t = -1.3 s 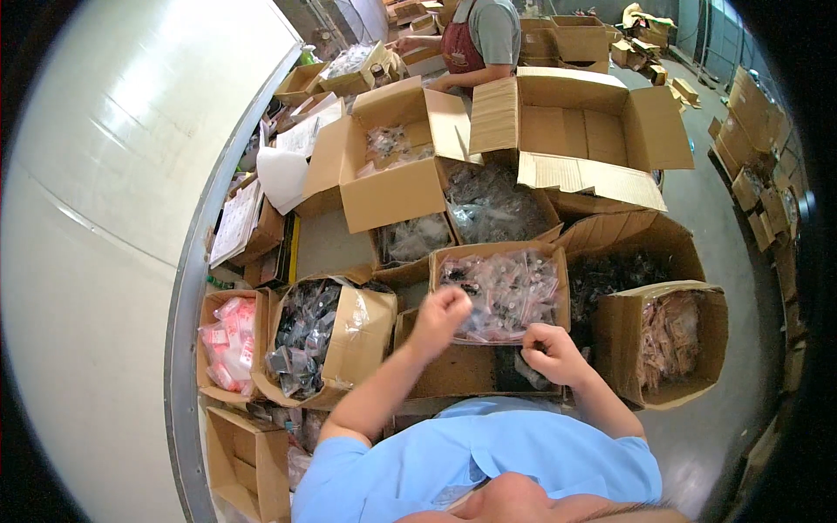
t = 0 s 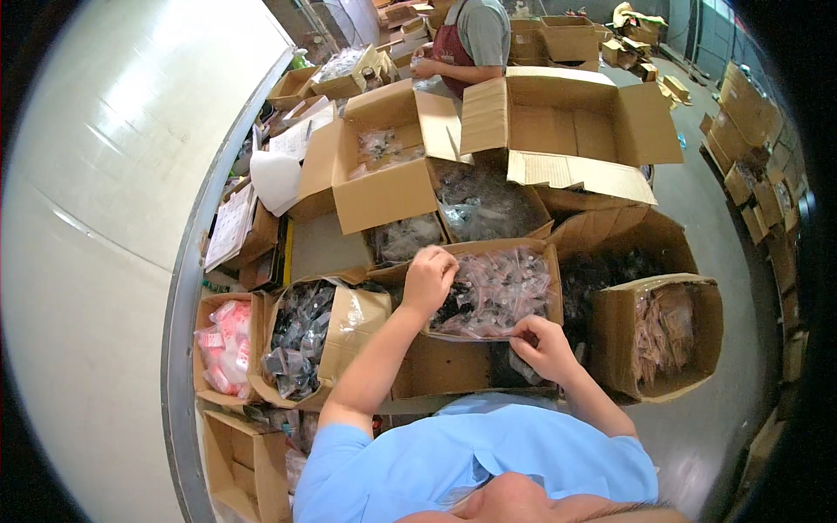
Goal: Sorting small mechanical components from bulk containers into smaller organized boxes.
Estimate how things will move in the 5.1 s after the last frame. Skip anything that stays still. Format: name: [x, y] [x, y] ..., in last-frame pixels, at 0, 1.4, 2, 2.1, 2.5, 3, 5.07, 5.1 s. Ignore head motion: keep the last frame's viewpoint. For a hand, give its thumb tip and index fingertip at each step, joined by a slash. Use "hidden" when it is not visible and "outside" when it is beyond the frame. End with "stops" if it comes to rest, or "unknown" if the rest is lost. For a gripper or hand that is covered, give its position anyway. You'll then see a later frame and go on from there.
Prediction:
small clear zip bag of parts: hidden [478, 326] [469, 309] [470, 312] [464, 343] [476, 357] [489, 367] [487, 366]
left hand: [454, 268]/[451, 265] [458, 309]/[461, 323] [446, 300]/[472, 298] [445, 302]/[472, 299] [485, 336]/[475, 340] [501, 368]/[483, 361] [477, 333]/[492, 363] [475, 332]/[491, 363]
right hand: [514, 341]/[516, 333] [488, 318]/[488, 337] [489, 297]/[488, 313] [490, 300]/[490, 316] [521, 358]/[520, 359] [527, 356]/[527, 354] [536, 361]/[536, 362] [535, 361]/[535, 363]

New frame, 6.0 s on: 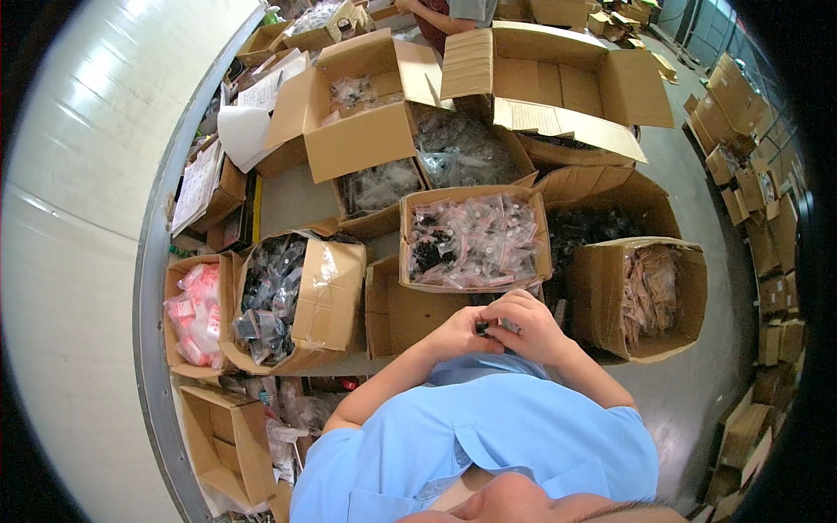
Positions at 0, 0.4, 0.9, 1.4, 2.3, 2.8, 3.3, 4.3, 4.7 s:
small clear zip bag of parts: hidden hidden hidden hidden [455, 243] [459, 255] [459, 257] [460, 244] [465, 279]
left hand: [500, 351]/[508, 327] [499, 354]/[505, 330] [488, 311]/[486, 308] [368, 149]/[366, 155] [447, 245]/[452, 239] [444, 243]/[444, 253] [433, 236]/[443, 247] [427, 242]/[449, 241] [452, 263]/[455, 266]
right hand: [495, 328]/[491, 317] [496, 341]/[493, 331] [498, 319]/[500, 310] [514, 301]/[520, 298] [488, 283]/[493, 274] [474, 250]/[476, 260] [468, 243]/[471, 256] [466, 235]/[475, 238] [480, 278]/[483, 294]

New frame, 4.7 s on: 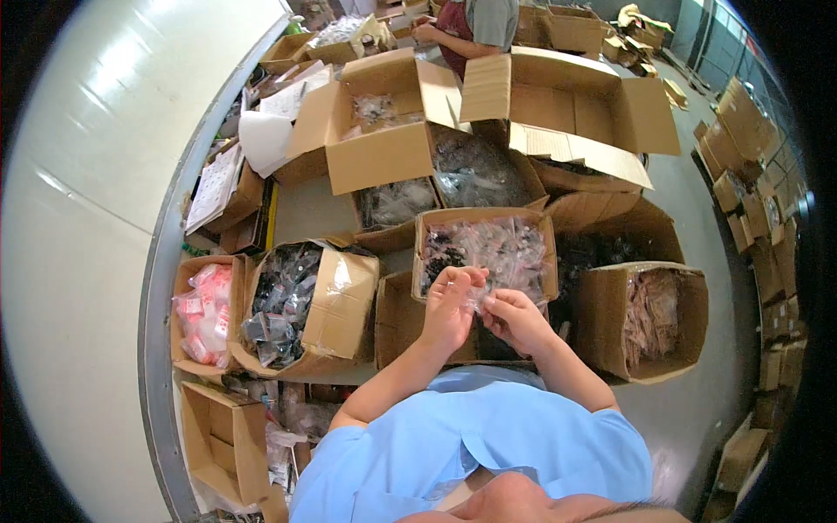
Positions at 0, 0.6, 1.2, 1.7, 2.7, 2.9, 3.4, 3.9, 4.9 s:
small clear zip bag of parts: [476, 297] [482, 335] [479, 349] [494, 344] [480, 336] [478, 336] [484, 347] [494, 344] [493, 336]
left hand: [465, 280]/[468, 284] [504, 340]/[488, 337] [500, 356]/[488, 355] [511, 353]/[498, 349] [462, 294]/[486, 326] [460, 294]/[483, 325] [486, 324]/[485, 334] [502, 362]/[498, 350] [492, 329]/[491, 326]
right hand: [491, 297]/[493, 312] [513, 338]/[512, 337] [514, 336]/[512, 334] [529, 328]/[527, 325] [515, 335]/[515, 335] [516, 337]/[516, 337] [521, 334]/[519, 334] [504, 342]/[506, 335] [501, 337]/[505, 331]

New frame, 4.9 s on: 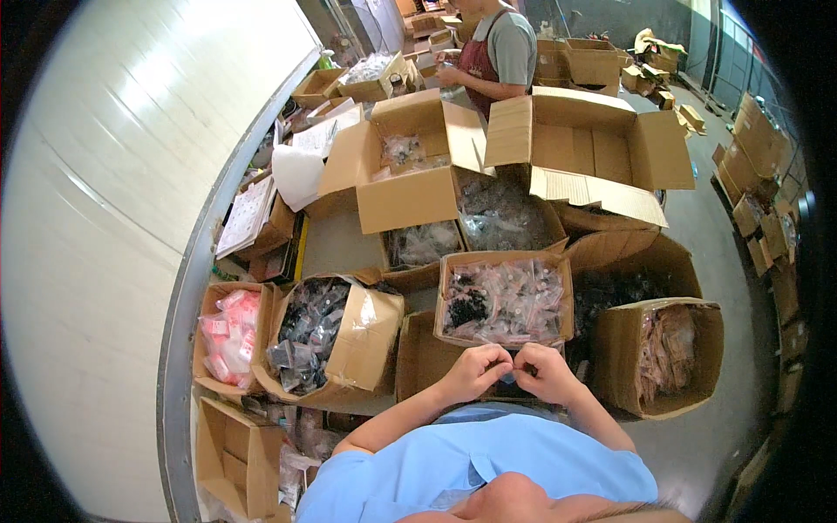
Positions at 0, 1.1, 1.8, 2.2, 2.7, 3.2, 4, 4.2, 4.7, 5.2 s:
small clear zip bag of parts: hidden hidden hidden hidden [469, 287] [499, 325] [497, 324] [491, 322] [482, 295] [476, 289]
left hand: [508, 365]/[507, 363] [467, 301]/[469, 285] [467, 290]/[469, 285] [466, 286]/[464, 282] [470, 289]/[463, 283] [500, 321]/[498, 318] [489, 311]/[485, 318] [479, 305]/[477, 318] [465, 284]/[471, 297] [451, 285]/[470, 285]
right hand: [516, 374]/[520, 368] [530, 360]/[536, 356] [517, 368]/[523, 362] [518, 369]/[524, 364] [515, 369]/[519, 362] [508, 324]/[508, 318] [506, 317]/[511, 307] [499, 314]/[506, 305] [489, 291]/[498, 283] [491, 285]/[495, 274]

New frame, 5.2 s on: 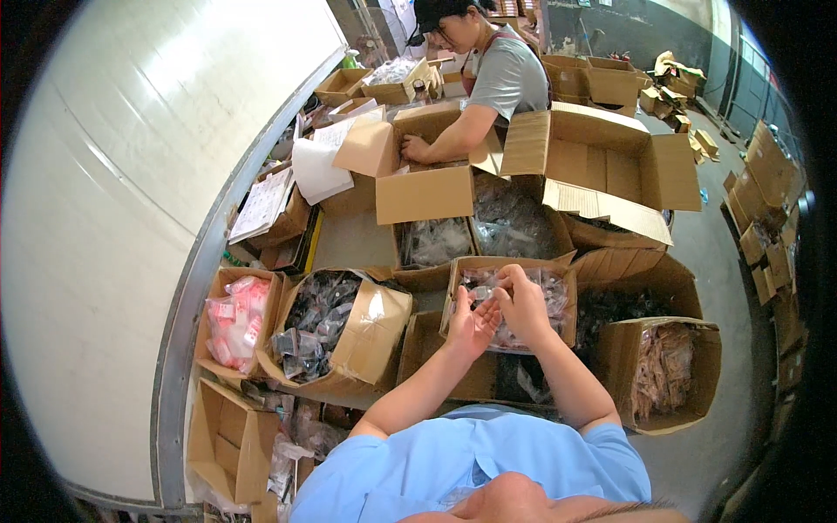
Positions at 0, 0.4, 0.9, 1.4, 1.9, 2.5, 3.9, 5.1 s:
small clear zip bag of parts: [484, 293] [489, 296] [488, 295] [495, 315] [500, 348] [490, 370] [527, 384] [513, 376]
left hand: [460, 287]/[479, 289] [468, 293]/[483, 289] [464, 297]/[492, 298] [480, 304]/[486, 295] [509, 350]/[507, 347] [509, 375]/[498, 377] [538, 400]/[540, 390] [512, 352]/[529, 370]
right hand: [500, 289]/[504, 279] [503, 293]/[500, 282] [505, 295]/[498, 283] [509, 314]/[513, 307] [528, 372]/[527, 368] [527, 382]/[528, 377] [538, 382]/[533, 377] [520, 379]/[522, 370]

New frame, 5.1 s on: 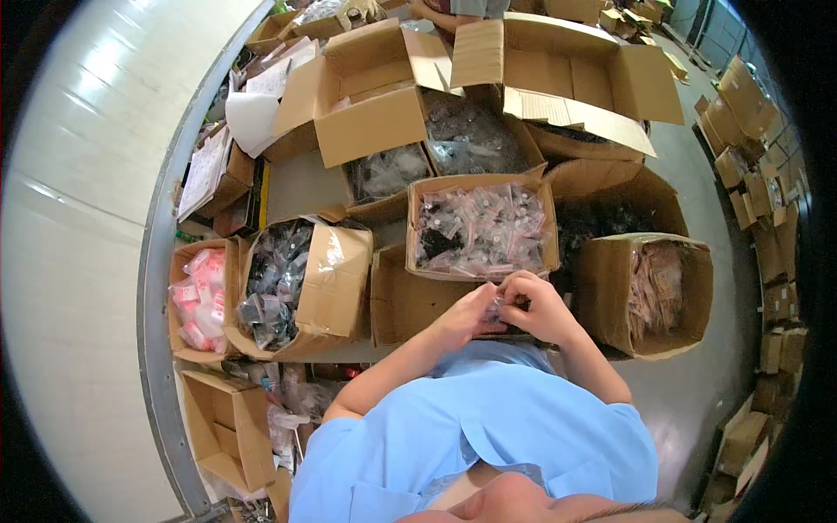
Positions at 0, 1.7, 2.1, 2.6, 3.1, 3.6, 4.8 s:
small clear zip bag of parts: hidden hidden hidden [468, 239] [482, 250] [458, 276] [470, 288]
left hand: [489, 282]/[511, 299] [386, 80]/[382, 79] [468, 258]/[480, 245] [465, 236]/[467, 226] [479, 249]/[474, 247] [458, 278]/[457, 271] [452, 286]/[454, 283]
right hand: [503, 311]/[504, 300] [467, 294]/[470, 289] [513, 275]/[509, 272] [503, 276]/[503, 272] [489, 246]/[495, 247] [467, 288]/[470, 275] [483, 286]/[488, 287]

